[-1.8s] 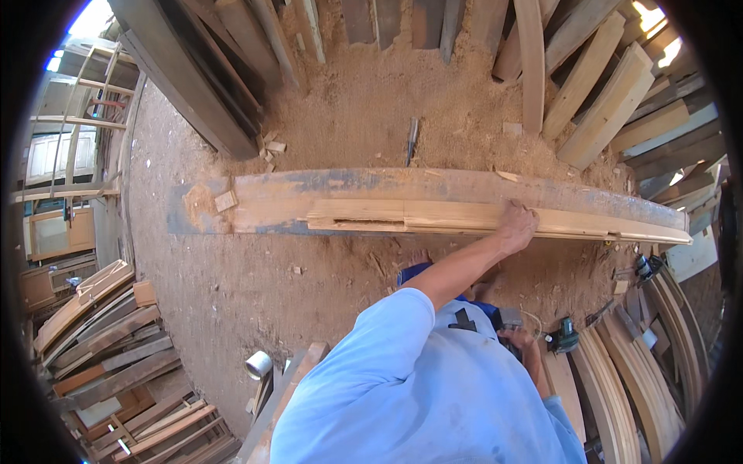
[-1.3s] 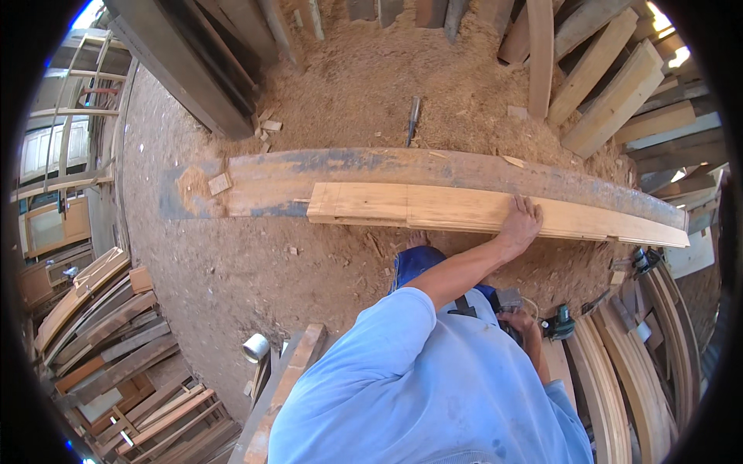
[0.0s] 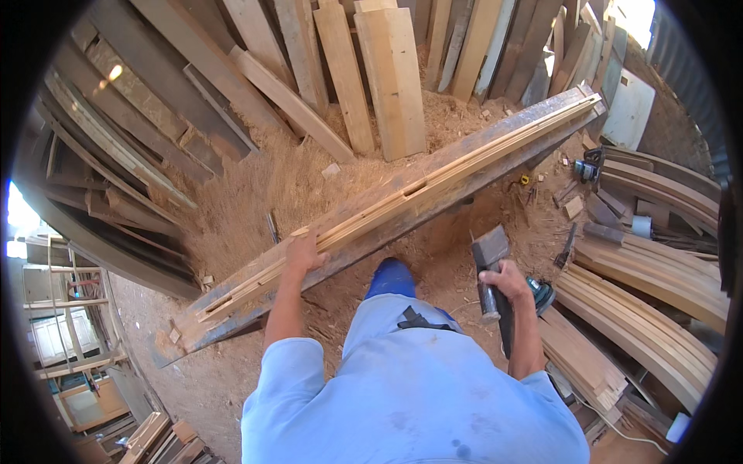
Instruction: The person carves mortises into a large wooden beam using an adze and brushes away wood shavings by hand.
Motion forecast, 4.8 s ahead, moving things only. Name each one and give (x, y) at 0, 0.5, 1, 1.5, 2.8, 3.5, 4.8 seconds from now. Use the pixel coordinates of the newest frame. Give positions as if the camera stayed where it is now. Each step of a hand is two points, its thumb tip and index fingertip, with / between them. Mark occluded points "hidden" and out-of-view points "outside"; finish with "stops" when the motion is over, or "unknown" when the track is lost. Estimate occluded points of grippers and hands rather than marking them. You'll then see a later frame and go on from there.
long light wooden plank with mortises: (377, 209) (387, 214) (394, 231) (396, 227) (442, 139) stops
steel hatchet (adze) with dark handle: (493, 258) (522, 171) (476, 115) (468, 114) (402, 48) (403, 50) (349, 145)
chisel with mushroomed pale handle end: (486, 292) (524, 214) (503, 141) (499, 128) (365, 196) (363, 209) (383, 196)
left hand: (325, 255)/(316, 235) (391, 224)/(399, 241) (369, 241)/(363, 245) (375, 242)/(367, 256) (354, 171)/(354, 181) (352, 191)/(354, 198) (373, 175)/(363, 184)
right hand: (481, 277)/(482, 273) (517, 191)/(512, 189) (488, 130)/(482, 135) (484, 125)/(480, 129) (418, 71)/(391, 72) (427, 80)/(398, 79) (375, 138)/(368, 130)

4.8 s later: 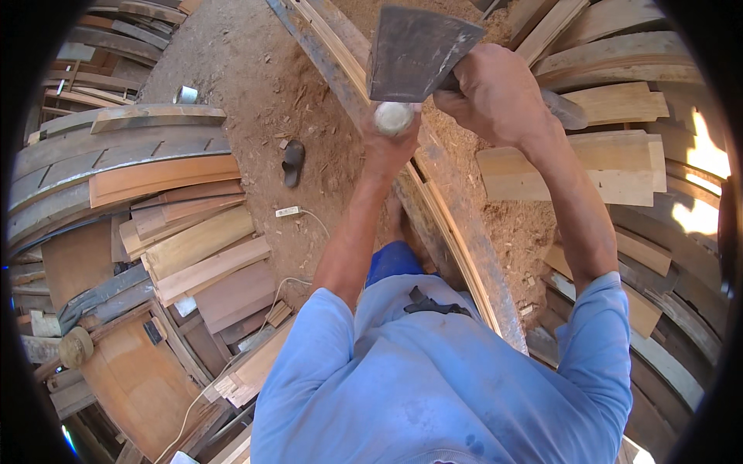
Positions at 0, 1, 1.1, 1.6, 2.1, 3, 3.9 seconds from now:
steel hatchet (adze) with dark handle: (432, 60) (419, 60) (410, 78) (404, 71) (437, 50) (444, 64) (447, 70)
chisel with mushroomed pale handle end: (392, 119) (385, 122) (385, 122) (374, 118) (371, 102) (399, 109) (410, 104)
left hand: (419, 107)/(406, 95) (411, 110)/(399, 99) (412, 108)/(400, 99) (401, 106)/(388, 93) (397, 91)/(387, 87) (425, 100)/(415, 87) (435, 100)/(425, 83)
right hand: (447, 93)/(461, 87) (440, 96)/(452, 86) (442, 99)/(458, 89) (443, 95)/(442, 85) (449, 90)/(465, 83) (455, 104)/(470, 94) (461, 104)/(477, 95)

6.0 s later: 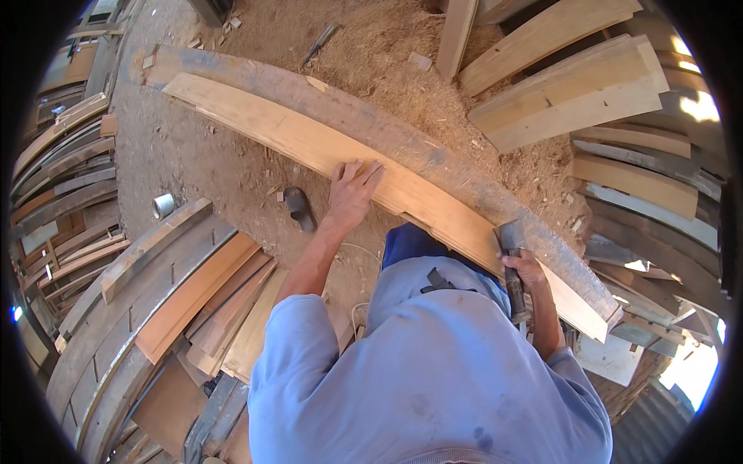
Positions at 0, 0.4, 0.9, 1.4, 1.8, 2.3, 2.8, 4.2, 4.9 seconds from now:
long light wooden plank with mortises: (389, 186) (392, 184) (395, 186) (392, 186) (397, 187) (409, 171) (415, 160) stops
steel hatchet (adze) with dark handle: (512, 241) (509, 240) (508, 241) (507, 241) (513, 237) (541, 212) (554, 195) stops
chisel with mushroomed pale handle end: (514, 288) (513, 289) (512, 289) (512, 289) (516, 284) (529, 257) (538, 234) (536, 230) (535, 229)
left hand: (367, 187)/(381, 169) (364, 189)/(382, 170) (361, 189)/(381, 168) (362, 188)/(381, 169) (369, 180)/(382, 165) (374, 161)/(387, 152) (384, 154)/(405, 131) stops
right hand: (503, 259)/(500, 254) (501, 258)/(499, 255) (501, 258)/(499, 253) (500, 259)/(499, 253) (505, 251)/(504, 250) (526, 226)/(528, 224) (538, 202)/(541, 203) stops

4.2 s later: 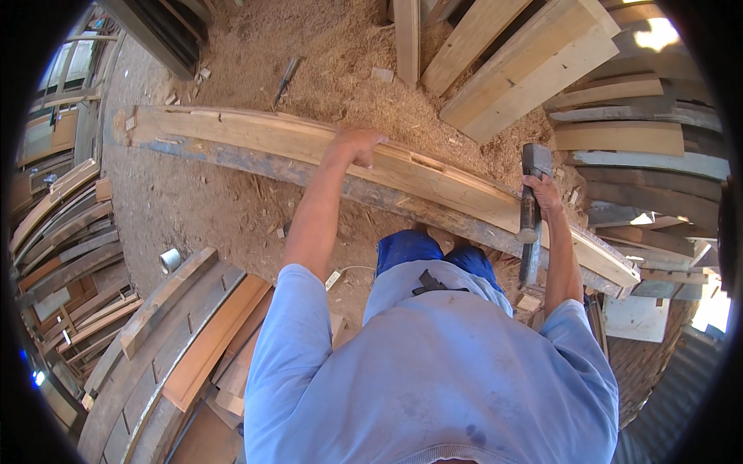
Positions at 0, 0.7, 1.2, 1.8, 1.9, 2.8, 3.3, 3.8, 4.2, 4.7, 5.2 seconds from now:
long light wooden plank with mortises: (392, 166) (393, 167) (395, 165) (387, 194) (387, 194) (432, 283) stops
steel hatchet (adze) with dark handle: (537, 167) (539, 167) (539, 167) (522, 210) (522, 211) (547, 197) (597, 308) (542, 436) (547, 430) (554, 414) (526, 251)
chisel with mushroomed pale handle end: (528, 209) (527, 208) (526, 209) (512, 262) (512, 262) (514, 252) (513, 197) (496, 210) (495, 203) (487, 198) (484, 196)
left hand: (366, 168)/(382, 140) (367, 169)/(381, 140) (365, 168)/(380, 142) (352, 195)/(365, 180) (352, 195)/(365, 180) (492, 253)/(526, 239) (527, 217)/(533, 203) (518, 231)/(511, 216) (515, 224)/(510, 211) (509, 221)/(504, 207) (500, 230)/(505, 218)
right hand: (523, 176)/(526, 177) (523, 176)/(526, 179) (523, 178)/(526, 179) (508, 227)/(511, 227) (508, 227)/(510, 228) (533, 203)/(530, 205) (574, 300)/(577, 279) (536, 416)/(567, 398) (537, 405)/(565, 385) (534, 382)/(566, 368) (505, 278)/(515, 281)

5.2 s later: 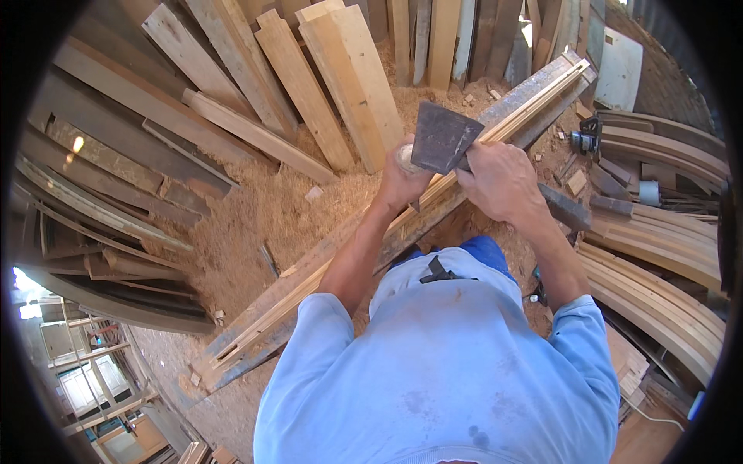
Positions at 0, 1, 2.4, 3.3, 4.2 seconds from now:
steel hatchet (adze) with dark handle: (450, 143) (467, 138) (456, 172) (513, 171) (506, 135)
chisel with mushroomed pale handle end: (407, 162) (401, 160) (409, 189) (507, 253) (534, 177)
left hand: (441, 161)/(432, 153) (423, 158)/(414, 153) (433, 189)/(433, 171) (522, 250)/(534, 242) (430, 240)/(404, 232)
right hand: (466, 168)/(478, 162) (472, 172)/(480, 161) (454, 194)/(463, 190) (501, 193)/(498, 189) (505, 151)/(498, 155)

